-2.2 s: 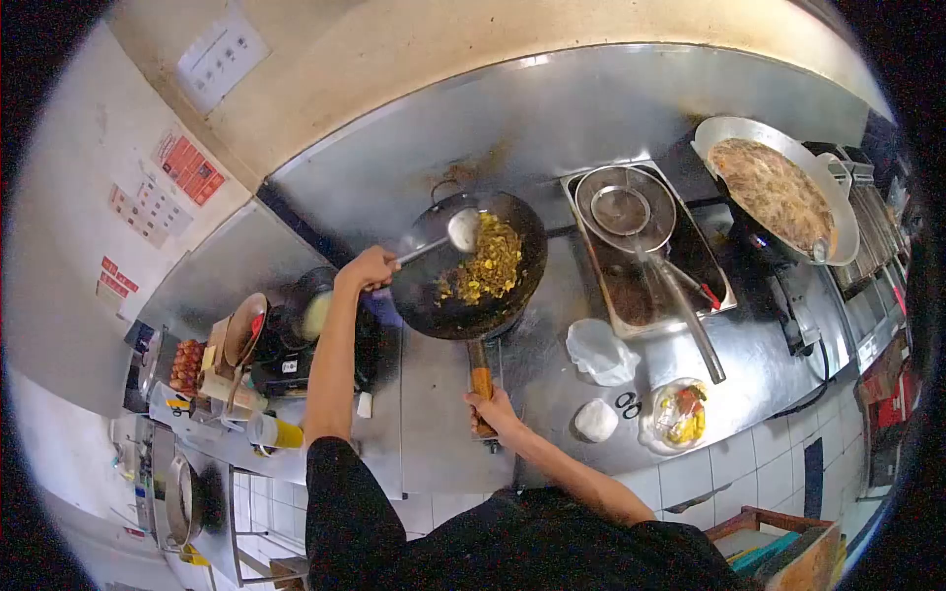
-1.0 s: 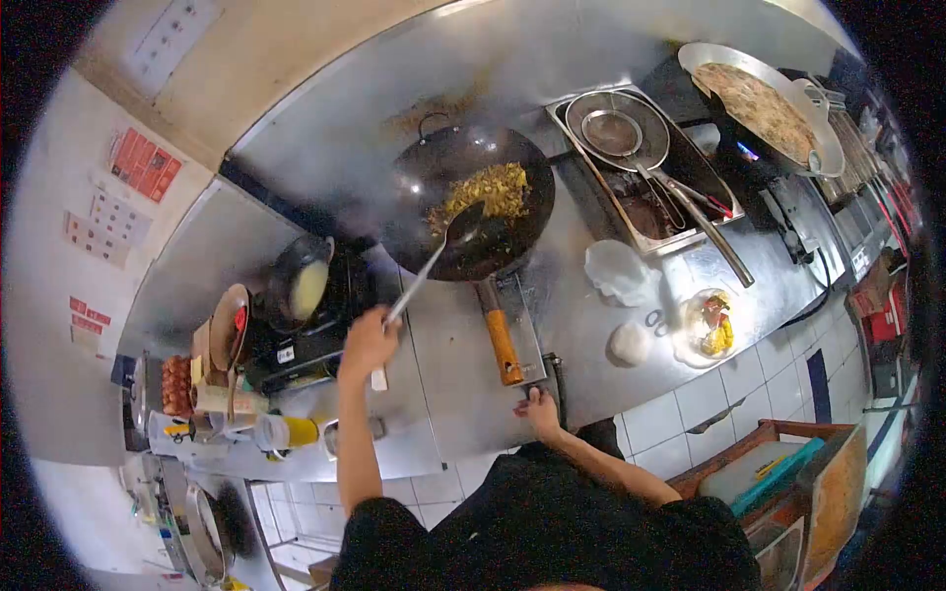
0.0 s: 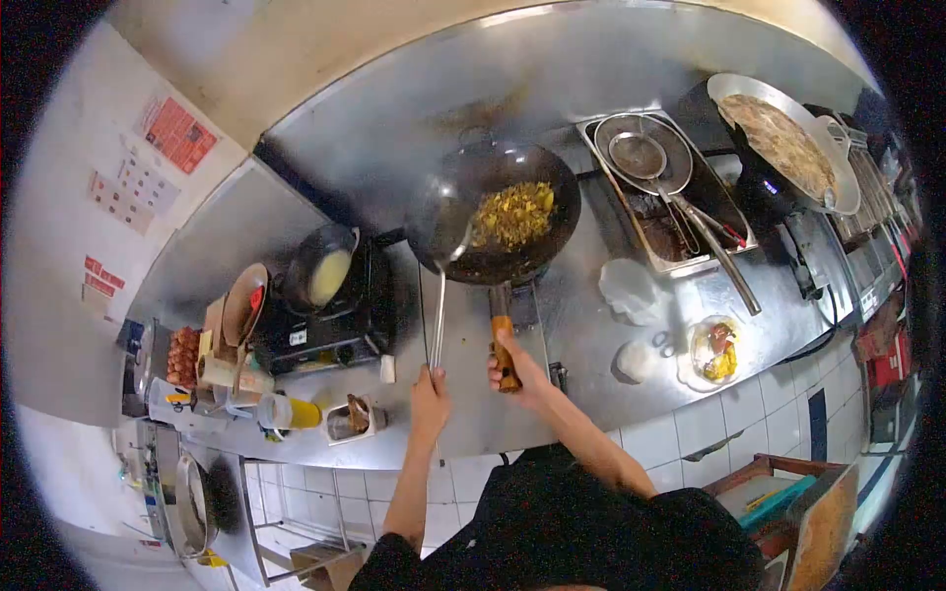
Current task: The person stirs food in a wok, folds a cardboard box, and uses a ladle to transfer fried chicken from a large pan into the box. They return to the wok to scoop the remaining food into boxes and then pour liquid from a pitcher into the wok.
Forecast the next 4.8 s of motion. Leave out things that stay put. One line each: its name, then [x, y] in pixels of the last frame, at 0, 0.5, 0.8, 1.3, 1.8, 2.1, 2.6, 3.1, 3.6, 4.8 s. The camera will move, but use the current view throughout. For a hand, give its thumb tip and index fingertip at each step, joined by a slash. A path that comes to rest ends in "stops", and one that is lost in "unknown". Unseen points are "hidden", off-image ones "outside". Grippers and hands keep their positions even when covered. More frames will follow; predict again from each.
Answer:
black wok with wooden handle: [495, 214] [500, 210] [500, 213] [502, 212] [500, 212] [494, 219] [602, 353] [557, 577] [597, 587] [643, 571]
long metal spatula: [442, 281] [409, 253] [416, 282] [496, 205] [472, 237] [429, 272] [427, 376] [496, 540] [495, 531] [565, 476]
left hand: [441, 365]/[436, 371] [394, 357]/[382, 350] [342, 337]/[355, 305] [442, 233]/[454, 213] [431, 265]/[440, 246] [382, 324]/[389, 299] [387, 441]/[395, 437] [425, 555]/[429, 553] [429, 553]/[434, 555] [495, 512]/[497, 515]
right hand: [500, 331]/[493, 351] [491, 351]/[499, 357] [496, 347]/[501, 352] [500, 346]/[504, 352] [493, 332]/[500, 340] [468, 348]/[478, 354] [465, 504]/[469, 506] outside outside outside

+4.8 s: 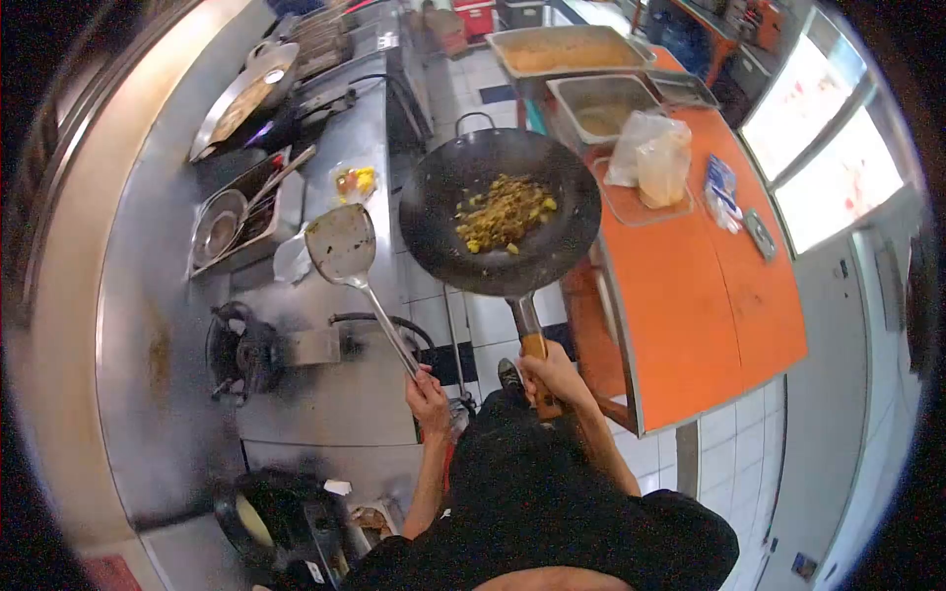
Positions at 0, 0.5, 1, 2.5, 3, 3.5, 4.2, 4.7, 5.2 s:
black wok with wooden handle: [500, 211] [663, 306] [699, 351] [703, 352] [699, 349] [703, 348] [700, 348] [704, 345] [699, 299]
long metal spatula: [371, 300] [595, 256] [675, 339] [663, 357] [662, 365] [631, 364] [643, 365] [696, 347] [696, 347]
left hand: [419, 372]/[431, 372] [553, 329]/[568, 297] [680, 359]/[695, 350] [663, 398]/[677, 381] [634, 425]/[633, 415] [602, 429]/[587, 424] [605, 425]/[586, 424] [638, 365]/[631, 355] [516, 258]/[515, 257]
right hand: [518, 359]/[521, 357] [632, 467]/[636, 462] [662, 476]/[662, 473] [670, 479]/[668, 484] [667, 477]/[668, 476] [666, 474]/[668, 477] [662, 476]/[667, 478] [670, 465]/[670, 470] [720, 323]/[733, 329]

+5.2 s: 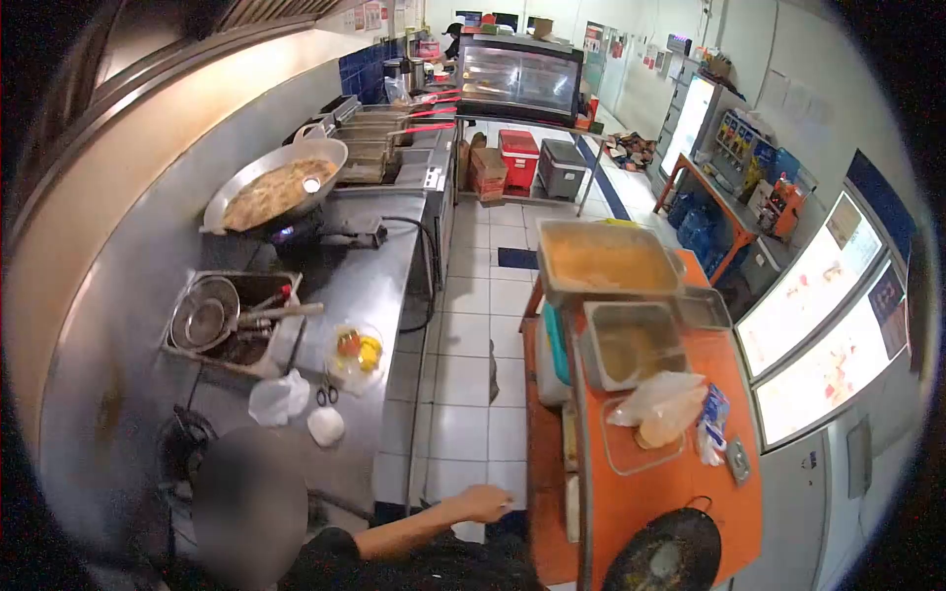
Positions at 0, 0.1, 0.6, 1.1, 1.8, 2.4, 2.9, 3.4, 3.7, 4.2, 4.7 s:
brown cardboard takeout box: hidden hidden [539, 28] [539, 28] [539, 28] [539, 28] [544, 27] [538, 47] [533, 62] [522, 97] [496, 151]
brown cardboard takeout box: hidden hidden [539, 25] [539, 25] [539, 25] [539, 25] [545, 24] [538, 43] [532, 59] [520, 93] [494, 145]
left hand: [509, 507]/[507, 501] [526, 458]/[529, 451] [435, 377]/[430, 382] [477, 183]/[476, 189] [470, 173]/[472, 175] [529, 37]/[529, 38] [541, 25]/[540, 22] [539, 23]/[536, 23] [531, 28]/[529, 27] [533, 97]/[515, 99] [506, 147]/[490, 146]
right hand: [680, 590]/[690, 590] [687, 538]/[703, 535] [508, 248]/[510, 248] [505, 140]/[507, 141] [544, 52]/[544, 51] [543, 18]/[542, 16] [543, 20]/[542, 21] [538, 20]/[537, 18] [534, 21]/[532, 18] [519, 90]/[518, 90] [500, 144]/[494, 151]

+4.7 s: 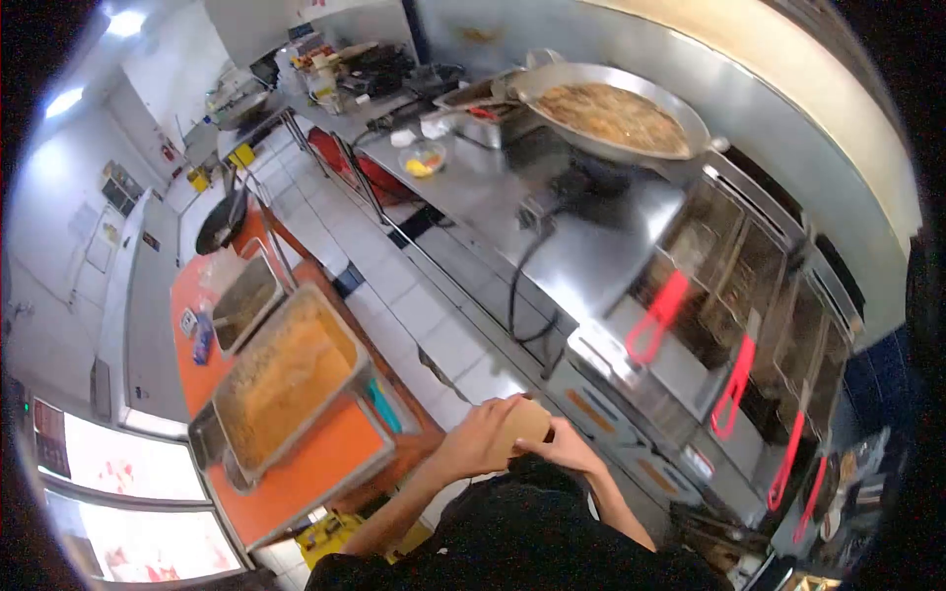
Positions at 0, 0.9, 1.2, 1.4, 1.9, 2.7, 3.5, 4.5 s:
small mesh skimmer: hidden [521, 83] [516, 78] [511, 46] [592, 66] [653, 136] [585, 84] [617, 125]
brown cardboard takeout box: [520, 430] [515, 222] [491, 223] [490, 218] [504, 236] [524, 274] [527, 264] [522, 264]
brown cardboard takeout box: [528, 424] [522, 205] [497, 207] [497, 204] [512, 229] [534, 273] [534, 256] [529, 256]
left hand: [511, 456]/[516, 394] [485, 100]/[479, 105] [490, 89]/[487, 94] [473, 72]/[476, 75] [503, 39]/[507, 34] [601, 118]/[607, 118] [515, 68]/[528, 63] [568, 102]/[581, 98]
right hand: [521, 440]/[523, 423] [508, 232]/[514, 240] [480, 231]/[483, 241] [485, 225]/[482, 236] [494, 240]/[496, 252] [511, 274]/[524, 279] [515, 267]/[516, 283] [508, 265]/[515, 279]

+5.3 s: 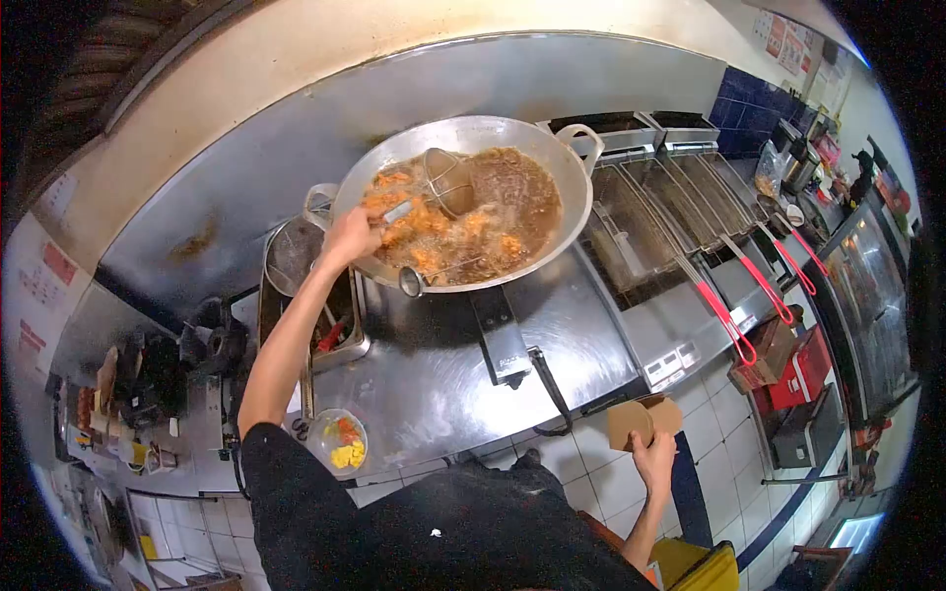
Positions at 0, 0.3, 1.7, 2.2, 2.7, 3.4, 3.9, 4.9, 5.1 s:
small mesh skimmer: [449, 183] [380, 204] [436, 226] [461, 170] [439, 201] [374, 238] [384, 237] [303, 252] [303, 252]
brown cardboard takeout box: [639, 424] [632, 414] [647, 411] [648, 401] [657, 413] [634, 415] [604, 429] [641, 428] [645, 424]
brown cardboard takeout box: [656, 418] [649, 408] [663, 405] [665, 397] [673, 412] [650, 408] [622, 426] [656, 422] [659, 415]
left hand: [381, 235]/[381, 220] [285, 278]/[290, 249] [358, 242]/[364, 230] [393, 190]/[393, 170] [377, 224]/[383, 201] [281, 316]/[283, 288] [365, 361]/[355, 343] [391, 404]/[399, 401] [504, 420]/[513, 423]
right hand: [635, 433]/[644, 429] [627, 424]/[642, 427] [644, 424]/[654, 425] [641, 413]/[649, 407] [647, 430]/[656, 417] [632, 426]/[642, 420] [599, 443]/[609, 441] [639, 439]/[646, 435] [643, 436]/[649, 430]

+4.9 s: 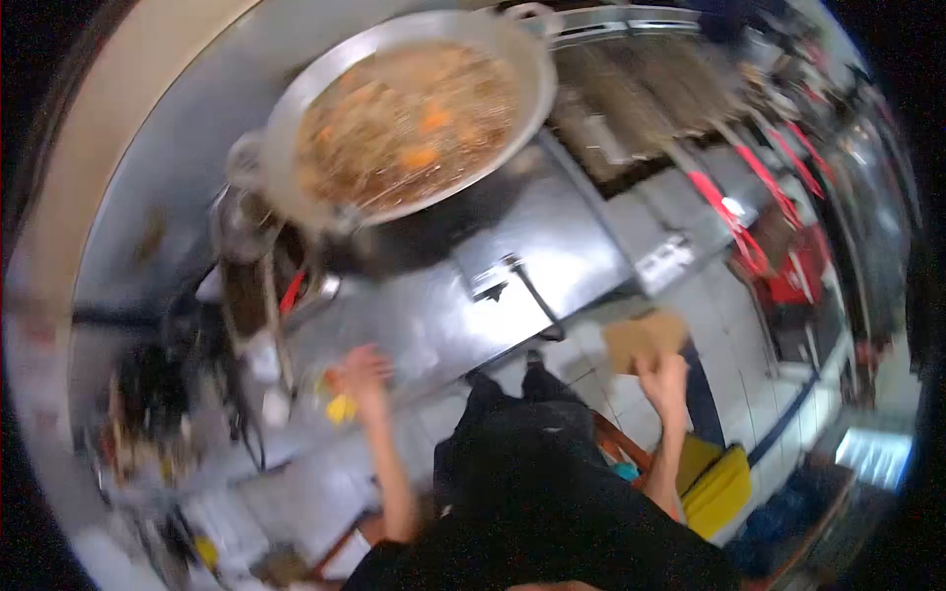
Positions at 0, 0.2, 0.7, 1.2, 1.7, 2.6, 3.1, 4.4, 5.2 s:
brown cardboard takeout box: [640, 343] [644, 336] [627, 323] [502, 370] [525, 387] [528, 368] [283, 529] outside outside
brown cardboard takeout box: [656, 335] [659, 326] [639, 308] [529, 337] [556, 358] [556, 332] [301, 477] outside outside
left hand: [359, 355]/[368, 348] [487, 345]/[499, 345] [489, 296]/[508, 295] [488, 321]/[501, 318] [496, 294]/[508, 296] [486, 304]/[502, 306] [337, 498]/[281, 488] outside outside
right hand: [638, 356]/[646, 350] [643, 351]/[649, 343] [631, 337]/[634, 326] [533, 368]/[541, 357] [549, 381]/[562, 376] [551, 356]/[565, 347] [291, 468]/[302, 454] outside outside

